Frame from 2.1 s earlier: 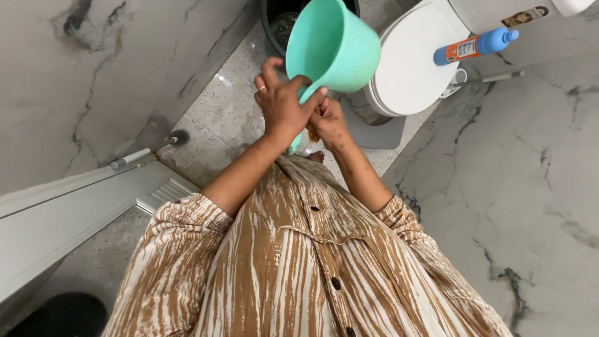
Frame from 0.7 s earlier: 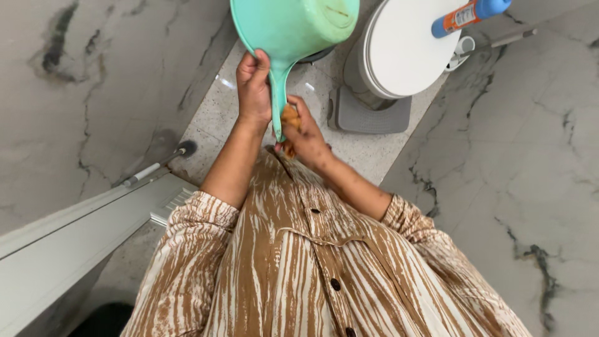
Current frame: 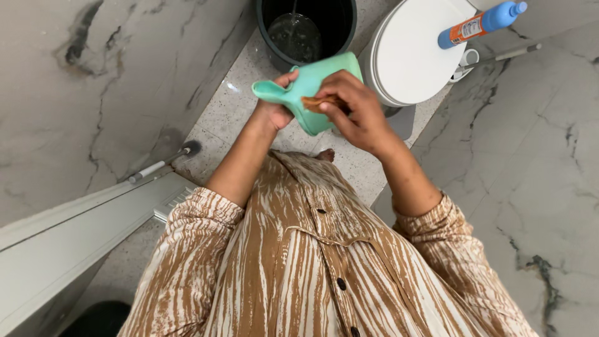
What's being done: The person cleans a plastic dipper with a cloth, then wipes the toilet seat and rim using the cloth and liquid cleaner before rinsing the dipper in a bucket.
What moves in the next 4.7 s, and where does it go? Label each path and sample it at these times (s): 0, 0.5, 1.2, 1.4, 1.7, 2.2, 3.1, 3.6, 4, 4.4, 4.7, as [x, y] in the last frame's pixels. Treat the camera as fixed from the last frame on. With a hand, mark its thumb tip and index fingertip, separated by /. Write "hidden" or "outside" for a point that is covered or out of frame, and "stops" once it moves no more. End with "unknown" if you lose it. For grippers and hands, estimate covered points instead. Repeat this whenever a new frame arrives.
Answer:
mint green plastic dipper: [316, 86] [326, 118] [313, 132] [318, 135] [325, 157] [323, 163] [326, 163] [326, 154] [324, 139] [321, 152] [319, 148]
small orange-brown cloth: [316, 103] hidden hidden hidden hidden hidden hidden [333, 108] [336, 108] [329, 100] hidden
left hand: [295, 69]/[310, 75] [306, 88]/[316, 92] [326, 103]/[321, 62] [331, 105]/[326, 67] [331, 124]/[329, 108] [328, 129]/[328, 116] [328, 131]/[329, 116] [325, 109]/[328, 99] [310, 84]/[317, 90] [316, 91]/[316, 107] [317, 88]/[314, 107]
right hand: [322, 107]/[321, 99] [295, 112]/[293, 101] [319, 73]/[324, 67] [326, 65]/[332, 67] [332, 65]/[336, 67] [344, 71]/[346, 68] [337, 72]/[347, 81] [332, 110]/[336, 100] [337, 107]/[340, 101] [313, 95]/[326, 89] [334, 111]/[336, 107]

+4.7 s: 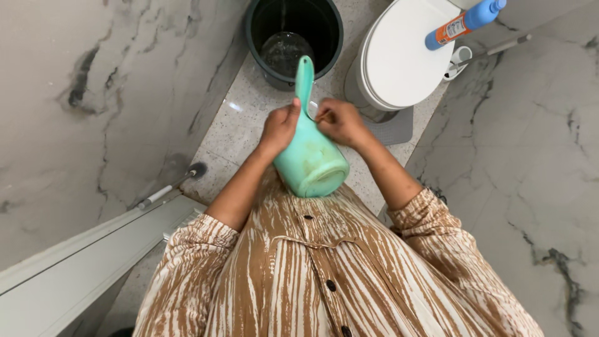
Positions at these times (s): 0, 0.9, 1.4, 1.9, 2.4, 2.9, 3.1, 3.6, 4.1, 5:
mint green plastic dipper: [309, 156] [291, 93] [289, 103] [299, 136] [312, 127] [316, 144] [315, 155] [320, 163] [315, 168] [313, 171]
small orange-brown cloth: hidden hidden hidden hidden [361, 88] [331, 111] [334, 115] [340, 124] [325, 145] hidden
left hand: [299, 100]/[300, 118] [294, 109]/[293, 101] [296, 113]/[295, 107] [299, 115]/[299, 114] [281, 103]/[283, 115] [292, 97]/[302, 120] [305, 108]/[307, 130] [319, 116]/[325, 130] [315, 120]/[323, 137] [313, 118]/[322, 141]
right hand: [319, 120]/[321, 116] [329, 59]/[323, 46] [305, 69]/[299, 63] [302, 108]/[302, 90] [350, 78]/[354, 74] [338, 117]/[327, 112] [332, 124]/[321, 119] [319, 122]/[323, 117] [329, 146]/[321, 141] [321, 140]/[315, 135]

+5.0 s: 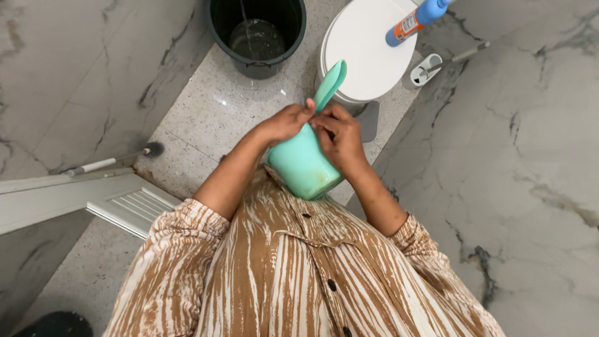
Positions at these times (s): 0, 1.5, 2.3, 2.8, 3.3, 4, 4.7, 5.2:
small orange-brown cloth: hidden [330, 116] [347, 120] [336, 118] [333, 120] [330, 117] [339, 138] [338, 140]
left hand: [311, 103]/[314, 128] [311, 101]/[309, 129] [306, 108]/[306, 127] [310, 113]/[311, 134] [315, 97]/[305, 100] [314, 90]/[304, 108] [313, 102]/[306, 121] [312, 103]/[305, 127]
right hand: [317, 126]/[312, 120] [317, 115]/[323, 111] [338, 122]/[339, 115] [325, 121]/[326, 118] [320, 123]/[323, 119] [315, 112]/[313, 118] [320, 127]/[317, 129] [319, 126]/[321, 135]

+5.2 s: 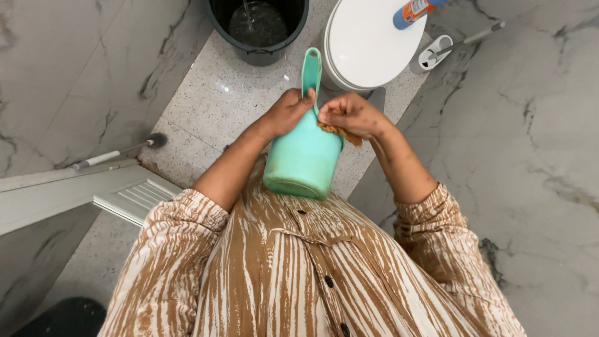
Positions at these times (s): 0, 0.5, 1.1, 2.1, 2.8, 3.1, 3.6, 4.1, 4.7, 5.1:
mint green plastic dipper: [303, 153] [294, 140] [300, 161] [298, 156] [284, 130] [285, 134] [278, 137] [276, 131] [319, 96] [307, 109]
small orange-brown cloth: [341, 131] [338, 98] [332, 91] [321, 82] [311, 95] [312, 95] [316, 111] [319, 141] [330, 76] [339, 77]
left hand: [312, 91]/[306, 116] [291, 60]/[302, 85] [317, 86]/[323, 112] [312, 80]/[317, 103] [287, 51]/[276, 88] [290, 56]/[278, 94] [278, 68]/[273, 100] [242, 67]/[260, 86] [300, 60]/[294, 53] [298, 53]/[281, 83]
right hand: [320, 116]/[322, 125] [336, 73]/[333, 80] [314, 88]/[320, 43] [309, 46]/[307, 55] [300, 102]/[298, 87] [298, 100]/[297, 90] [304, 112]/[297, 105] [319, 121]/[308, 119] [326, 83]/[331, 78] [336, 81]/[337, 78]

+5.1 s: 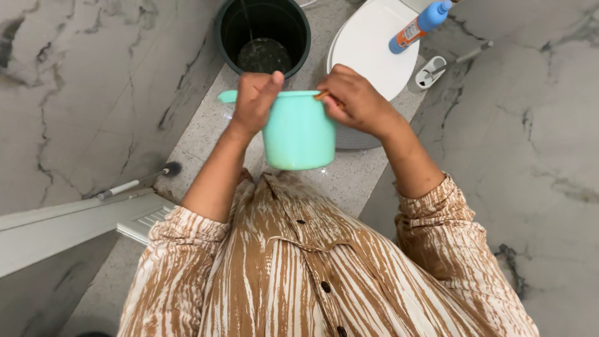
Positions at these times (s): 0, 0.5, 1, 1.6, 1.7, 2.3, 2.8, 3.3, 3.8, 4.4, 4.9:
mint green plastic dipper: [298, 127] [299, 112] [277, 85] [292, 90] [292, 93] [286, 115] [287, 122] [311, 131] [301, 121] [311, 131] [292, 103]
small orange-brown cloth: [324, 96] [347, 76] [363, 88] [379, 100] [364, 100] hidden hidden hidden [315, 85] [316, 93] [317, 101]
left hand: [284, 79]/[272, 106] [248, 63]/[268, 80] [215, 65]/[255, 54] [281, 89]/[283, 73] [294, 104]/[288, 76] [297, 143]/[307, 126] [289, 147]/[302, 138] [296, 153]/[312, 147] [293, 146]/[306, 141] [312, 147]/[318, 138] [313, 131]/[316, 125]
right hand: [321, 100]/[322, 98] [346, 78]/[335, 83] [316, 91]/[309, 78] [394, 79]/[384, 71] [378, 82]/[373, 75] [310, 75]/[302, 74] [311, 84]/[309, 92] [307, 89]/[312, 91] [322, 86]/[313, 75] [301, 92]/[318, 103] [323, 100]/[318, 85]

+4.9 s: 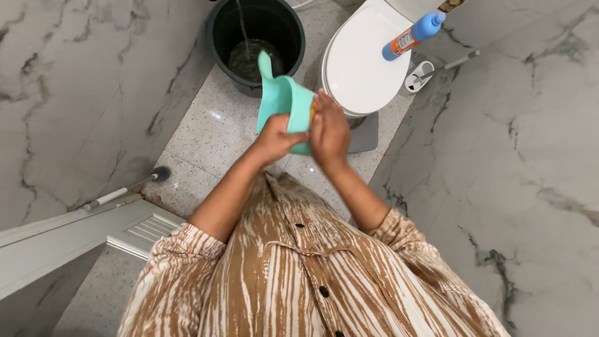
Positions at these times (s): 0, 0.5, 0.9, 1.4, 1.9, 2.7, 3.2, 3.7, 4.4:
mint green plastic dipper: [288, 110] [294, 114] [284, 108] [276, 109] [286, 122] [294, 110] [294, 82] [280, 92] [284, 93]
small orange-brown cloth: [314, 110] [324, 94] [320, 89] [301, 107] [312, 106] [342, 108] [303, 130] [311, 103] [320, 108]
left hand: [309, 138]/[312, 132] [307, 138]/[310, 130] [301, 139]/[301, 136] [303, 148]/[304, 143] [315, 159]/[316, 153] [280, 115]/[291, 101] [299, 136]/[310, 118] [289, 141]/[304, 120] [289, 142]/[301, 128]
right hand: [319, 108]/[314, 93] [333, 82]/[319, 80] [328, 82]/[313, 81] [308, 110]/[300, 90] [321, 108]/[309, 94] [351, 97]/[340, 91] [293, 119]/[312, 99] [293, 102]/[325, 62] [310, 99]/[334, 73]

